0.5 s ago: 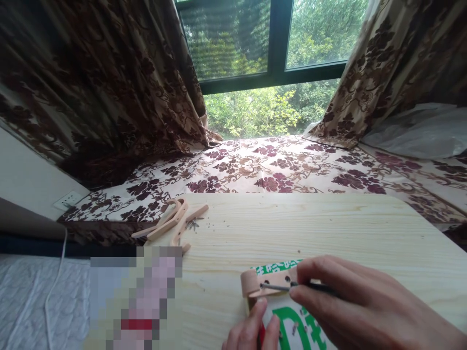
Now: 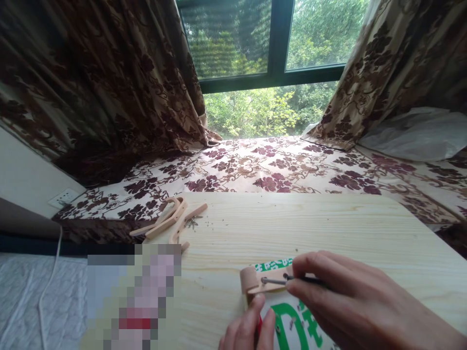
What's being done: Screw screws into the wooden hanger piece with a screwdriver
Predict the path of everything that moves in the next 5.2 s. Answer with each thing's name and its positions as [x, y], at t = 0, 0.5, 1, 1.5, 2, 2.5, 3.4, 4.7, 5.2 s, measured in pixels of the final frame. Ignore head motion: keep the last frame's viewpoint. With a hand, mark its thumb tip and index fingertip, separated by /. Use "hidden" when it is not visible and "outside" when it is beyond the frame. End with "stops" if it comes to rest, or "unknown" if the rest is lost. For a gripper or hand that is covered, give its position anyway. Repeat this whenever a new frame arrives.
small dark screwdriver: [290, 282] [292, 277] [285, 276] [272, 272] hidden hidden [273, 266] [273, 262] [272, 273]
right hand: [309, 294]/[295, 307] [312, 295]/[307, 317] [302, 289]/[313, 315] [285, 266]/[289, 283] [275, 271]/[275, 283] [280, 266]/[280, 277] [283, 257]/[278, 262] [285, 258]/[279, 265] [281, 263]/[281, 271]

